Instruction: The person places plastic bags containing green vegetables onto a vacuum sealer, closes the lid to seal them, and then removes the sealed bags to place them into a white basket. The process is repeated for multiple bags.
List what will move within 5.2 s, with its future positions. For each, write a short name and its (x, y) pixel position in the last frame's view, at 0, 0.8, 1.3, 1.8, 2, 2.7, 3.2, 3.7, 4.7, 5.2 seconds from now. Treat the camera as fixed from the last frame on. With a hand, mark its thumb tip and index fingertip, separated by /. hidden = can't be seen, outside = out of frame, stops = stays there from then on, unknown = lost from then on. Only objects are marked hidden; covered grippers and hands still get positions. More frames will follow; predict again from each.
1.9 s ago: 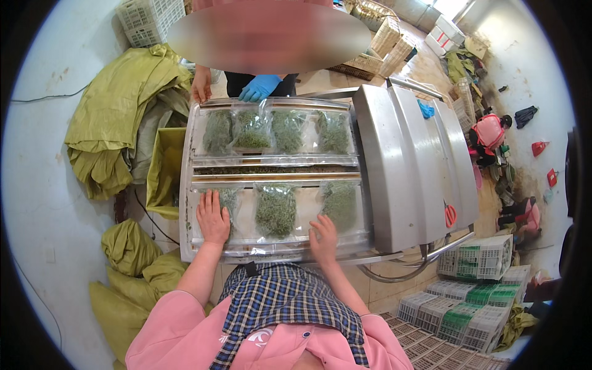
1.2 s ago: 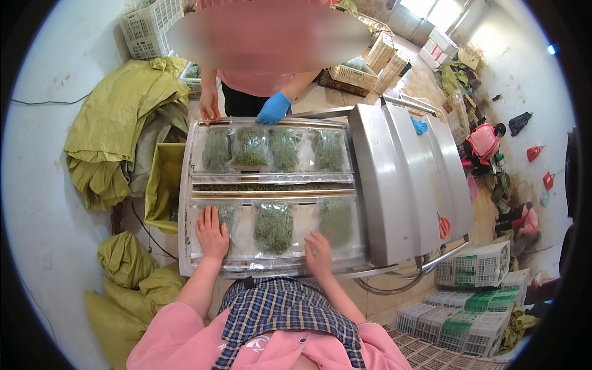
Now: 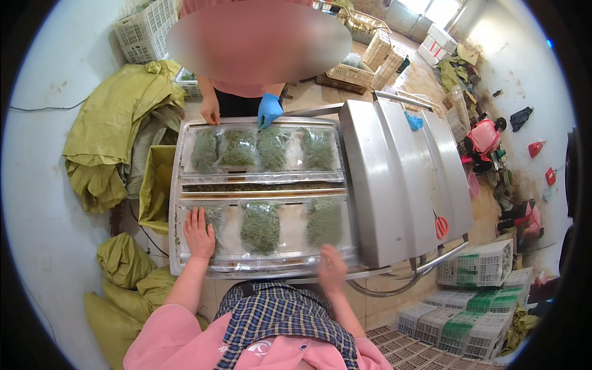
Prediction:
steel vacuum sealer lid: (406, 180) (408, 175) (414, 162) (361, 171) (311, 176) (264, 194) (297, 186) stops
left hand: (210, 227)/(201, 210) (255, 283)/(245, 273) (215, 310)/(210, 304) (228, 316)/(221, 309) (244, 315)/(238, 306) (232, 271)/(223, 261) (359, 245)/(350, 236) (370, 217)/(360, 216) (448, 179)/(449, 171) (396, 211)/(396, 206)
right hand: (325, 256)/(324, 251) (437, 243)/(437, 249) (448, 232)/(451, 239) (396, 274)/(405, 271) (304, 304)/(322, 291) (253, 304)/(257, 294) (413, 228)/(427, 214) (425, 216)/(439, 197) (438, 217)/(443, 213) (443, 210)/(444, 206)

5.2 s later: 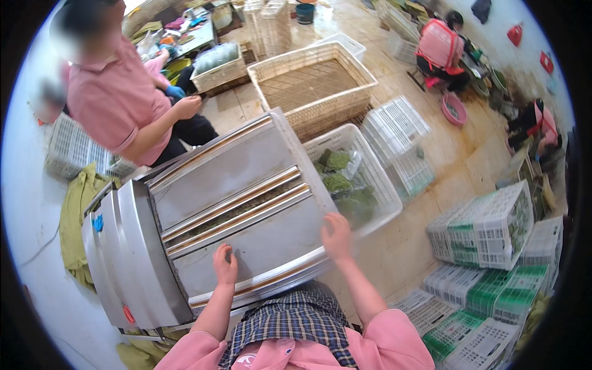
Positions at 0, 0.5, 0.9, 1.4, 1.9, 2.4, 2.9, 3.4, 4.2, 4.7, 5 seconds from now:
plastic bag of green vegetables: hidden hidden hidden hidden hidden hidden hidden (207, 231) (222, 270) (206, 270) (201, 260)
left hand: (232, 255)/(231, 249) (212, 280)/(209, 274) (218, 286)/(215, 283) (215, 284)/(211, 284) (214, 282)/(210, 281) (215, 275)/(212, 271) (176, 235)/(183, 227) (182, 241)/(196, 236) (214, 280)/(215, 268) (193, 283)/(197, 267) (193, 281)/(190, 262)
right hand: (325, 227)/(326, 220) (266, 257)/(265, 237) (268, 253)/(267, 235) (263, 254)/(262, 236) (262, 254)/(260, 237) (267, 254)/(262, 238) (262, 236)/(259, 227) (243, 235)/(245, 232) (236, 262)/(240, 265) (227, 271)/(222, 263) (226, 269)/(222, 254)

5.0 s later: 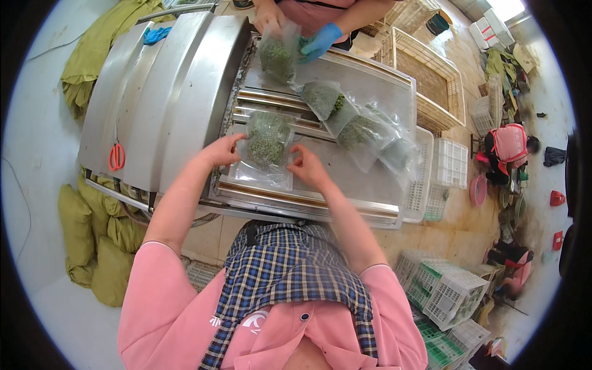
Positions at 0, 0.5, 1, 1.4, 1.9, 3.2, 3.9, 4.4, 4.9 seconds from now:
plastic bag of green vegetables: (265, 143) (255, 153) stops
plastic bag of green vegetables: (361, 137) (361, 137) (361, 137) (361, 137) (361, 137) (324, 168) (332, 158) (329, 162) (336, 166)
left hand: (238, 159)/(245, 137) (227, 171)/(222, 161) (242, 196)/(236, 188) (241, 197)/(236, 190) (234, 190)/(235, 186) (297, 175)/(298, 167) (294, 170)/(300, 148) (285, 174)/(296, 153) (318, 184)/(321, 175)
right hand: (289, 168)/(293, 152) (277, 187)/(281, 179) (280, 217)/(270, 207) (275, 213)/(273, 208) (279, 200)/(274, 192) (339, 171)/(331, 172) (340, 179)/(347, 169) (333, 190)/(339, 183) (419, 176)/(416, 174)

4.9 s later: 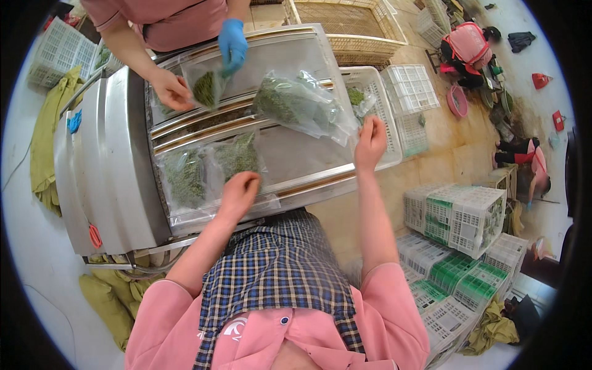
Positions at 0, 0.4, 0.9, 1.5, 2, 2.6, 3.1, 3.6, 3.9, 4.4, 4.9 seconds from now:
plastic bag of green vegetables: (324, 113) (321, 114) (322, 131) (318, 134) (324, 157) (317, 146) stops
plastic bag of green vegetables: (285, 102) (285, 102) (285, 102) (285, 102) (285, 102) (271, 132) (277, 171) (278, 159) (279, 162) stops
left hand: (255, 179)/(256, 169) (308, 129)/(308, 129) (297, 143)/(296, 137) (285, 156)/(285, 148) (282, 166)/(283, 151) (241, 109)/(237, 106) (232, 155)/(233, 151) (240, 136)/(240, 111) (233, 128)/(230, 116) (220, 133)/(222, 125) (240, 127)/(226, 124)
right hand: (361, 122)/(357, 121) (336, 107)/(336, 102) (342, 132)/(341, 119) (341, 154)/(345, 146) (350, 160)/(354, 152) (311, 122)/(300, 108) (310, 143)/(311, 145) (292, 126)/(302, 122) (260, 147)/(264, 127) (260, 151)/(261, 128) (258, 155)/(260, 124)

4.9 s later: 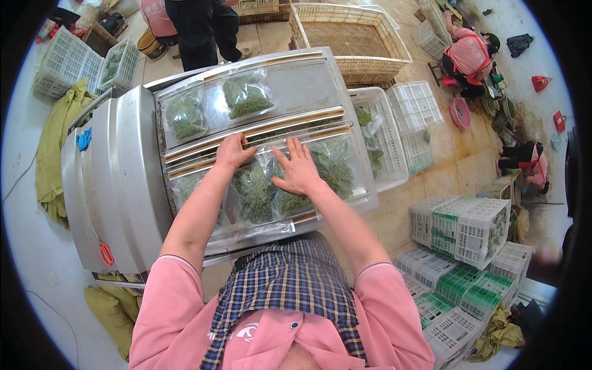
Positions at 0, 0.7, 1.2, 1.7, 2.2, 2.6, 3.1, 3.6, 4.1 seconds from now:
steel vacuum sealer lid: (113, 180) (113, 180) (113, 180) (113, 180) (113, 180) (113, 180) (113, 180) (113, 180) (120, 190)
left hand: (255, 150)/(242, 147) (247, 150)/(247, 141) (262, 183)/(256, 161) (211, 191)/(198, 173) (257, 159)/(249, 163) (253, 159)/(249, 163) (253, 157)/(250, 161) (150, 228)/(147, 223) (104, 272)/(103, 270)
right hand: (274, 177)/(276, 147) (305, 152)/(309, 137) (270, 183)/(275, 158) (326, 161)/(343, 139) (308, 135)/(311, 133) (313, 132)/(315, 133) (313, 133)/(316, 132) (276, 181)/(273, 157) (141, 291)/(132, 286)

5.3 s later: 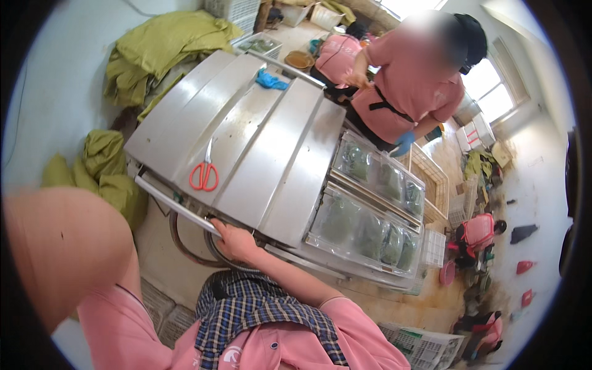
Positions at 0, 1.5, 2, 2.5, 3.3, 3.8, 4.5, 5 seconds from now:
steel vacuum sealer lid: (239, 148) (240, 143) (252, 141) (276, 142) (332, 193) (336, 209) (326, 190) (326, 190)
right hand: (221, 239)/(214, 220) (222, 236)/(215, 223) (228, 233)/(222, 219) (245, 255)/(242, 240) (330, 284)/(332, 281) (336, 289)/(337, 288) (227, 198)/(247, 194) (226, 174)/(238, 176)

